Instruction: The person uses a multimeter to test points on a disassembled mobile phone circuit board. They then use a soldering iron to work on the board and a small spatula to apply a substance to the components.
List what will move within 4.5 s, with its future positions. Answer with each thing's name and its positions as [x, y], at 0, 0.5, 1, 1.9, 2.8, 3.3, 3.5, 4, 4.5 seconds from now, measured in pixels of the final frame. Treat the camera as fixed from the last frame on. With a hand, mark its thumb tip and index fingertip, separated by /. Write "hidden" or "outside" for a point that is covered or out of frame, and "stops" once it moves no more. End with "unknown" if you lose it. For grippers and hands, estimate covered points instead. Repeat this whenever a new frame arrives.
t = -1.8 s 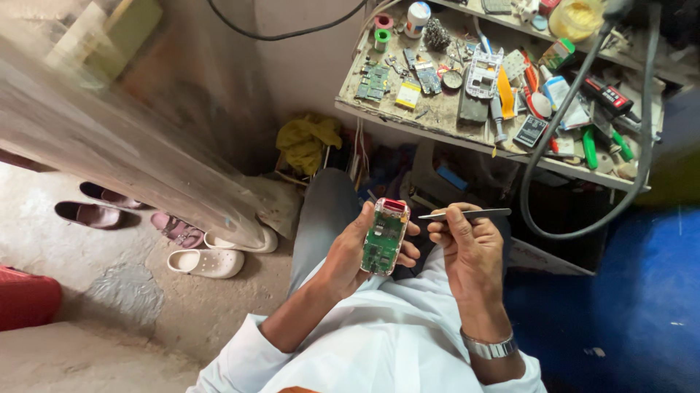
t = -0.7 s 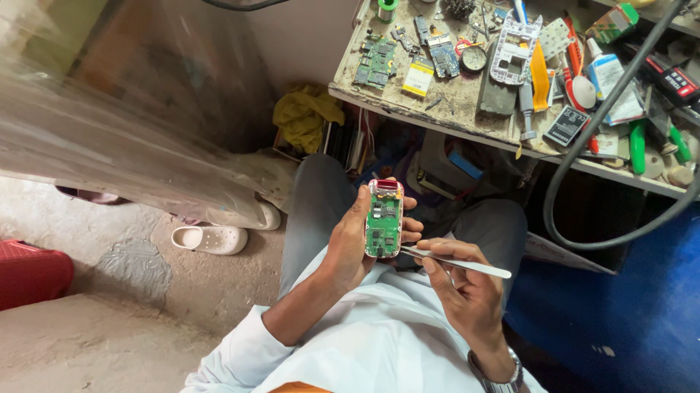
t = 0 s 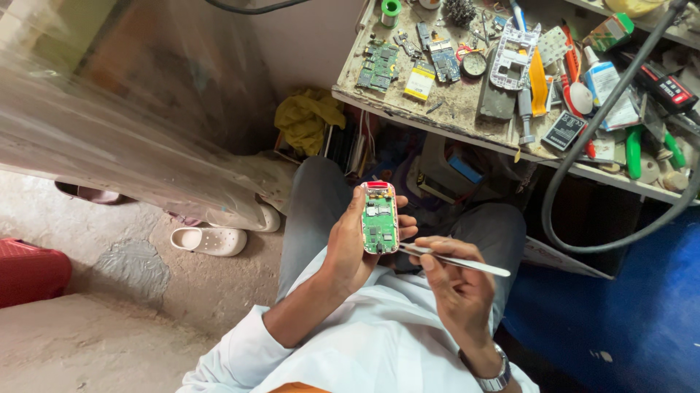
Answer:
metal tweezers: [456, 260] [457, 242] [439, 241] [461, 232] [444, 241] [450, 237] [450, 242] [457, 241] [449, 246]
green phone circuit board: [378, 221] [384, 225] [388, 231] [386, 233] stops
red and white phone housing: [378, 217] [384, 220] [390, 226] [387, 229] stops
left hand: [353, 190]/[397, 198] [363, 194]/[393, 186] [375, 205]/[398, 190] [370, 201]/[401, 204] [378, 204]/[403, 200] [371, 201]/[400, 199] stops
right hand: [426, 260]/[432, 245] [430, 242]/[438, 227] [417, 239]/[422, 227] [437, 239]/[441, 225] [418, 242]/[423, 231] [425, 242]/[431, 230] [424, 246]/[430, 234] [427, 246]/[435, 233] [418, 247]/[431, 230]

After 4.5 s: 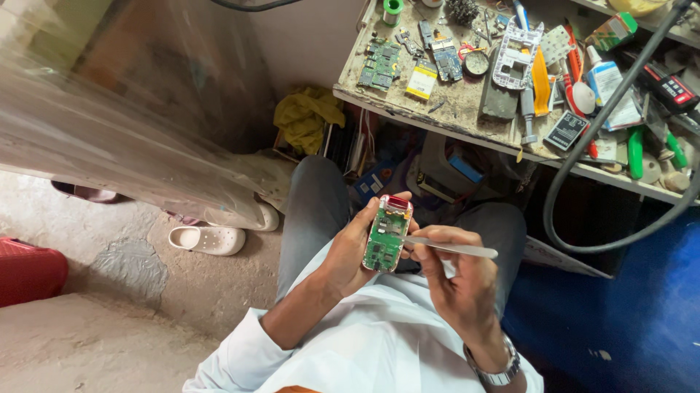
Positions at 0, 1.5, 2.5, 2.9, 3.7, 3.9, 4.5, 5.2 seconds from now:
metal tweezers: [451, 247] [471, 212] [431, 274] [549, 276] [536, 254] [516, 232] [493, 165] [500, 182]
green phone circuit board: [386, 238] [389, 236] [404, 240] [523, 224] [513, 214] [496, 193] [475, 127] [485, 147]
red and white phone housing: [387, 234] [390, 232] [378, 219] [445, 136] [562, 80] stops
yellow and white phone battery: [421, 81] [421, 81] [421, 81] [421, 81] [421, 81] [421, 81] [417, 73] [412, 64]
left hand: [371, 200]/[407, 197] [378, 205]/[403, 198] [364, 193]/[388, 192] [448, 121]/[448, 110] [529, 97]/[546, 70] [441, 93]/[436, 42] [442, 96]/[451, 34] [430, 106]/[422, 102]
right hand: [419, 247]/[433, 231] [448, 226]/[434, 235] [404, 277]/[414, 260] [506, 263]/[521, 255] [500, 247]/[514, 239] [484, 228]/[498, 215] [469, 164]/[482, 147] [478, 183]/[491, 166]

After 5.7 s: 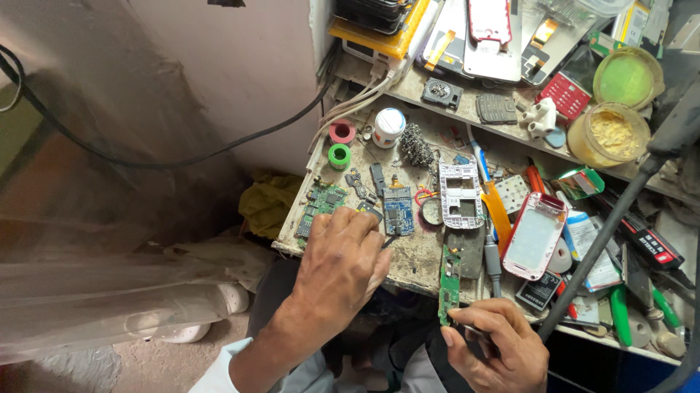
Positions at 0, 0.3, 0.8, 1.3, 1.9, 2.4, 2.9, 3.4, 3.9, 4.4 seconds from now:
metal tweezers: [470, 333] [464, 327] [472, 330] [442, 309] [427, 290] [462, 299] [439, 285] [432, 278] [437, 281] [445, 291]
green phone circuit board: [450, 284] [442, 280] [451, 282] [430, 270] [423, 260] [432, 264] [428, 255] [426, 244] [424, 249] [424, 251]
left hand: [387, 252]/[381, 243] [377, 245]/[376, 235] [388, 249]/[385, 239] [364, 231]/[359, 222] [392, 266]/[392, 248] [408, 290]/[408, 264] [392, 253]/[388, 221] [399, 245]/[408, 173] [389, 255]/[401, 189] [384, 255]/[396, 194]
right hand: [443, 331]/[458, 311] [439, 327]/[451, 307] [445, 330]/[459, 310] [424, 311]/[435, 293] [417, 294]/[427, 279] [436, 299]/[446, 286] [428, 291]/[439, 275] [425, 279]/[433, 267] [423, 282]/[438, 267] [428, 286]/[441, 278]

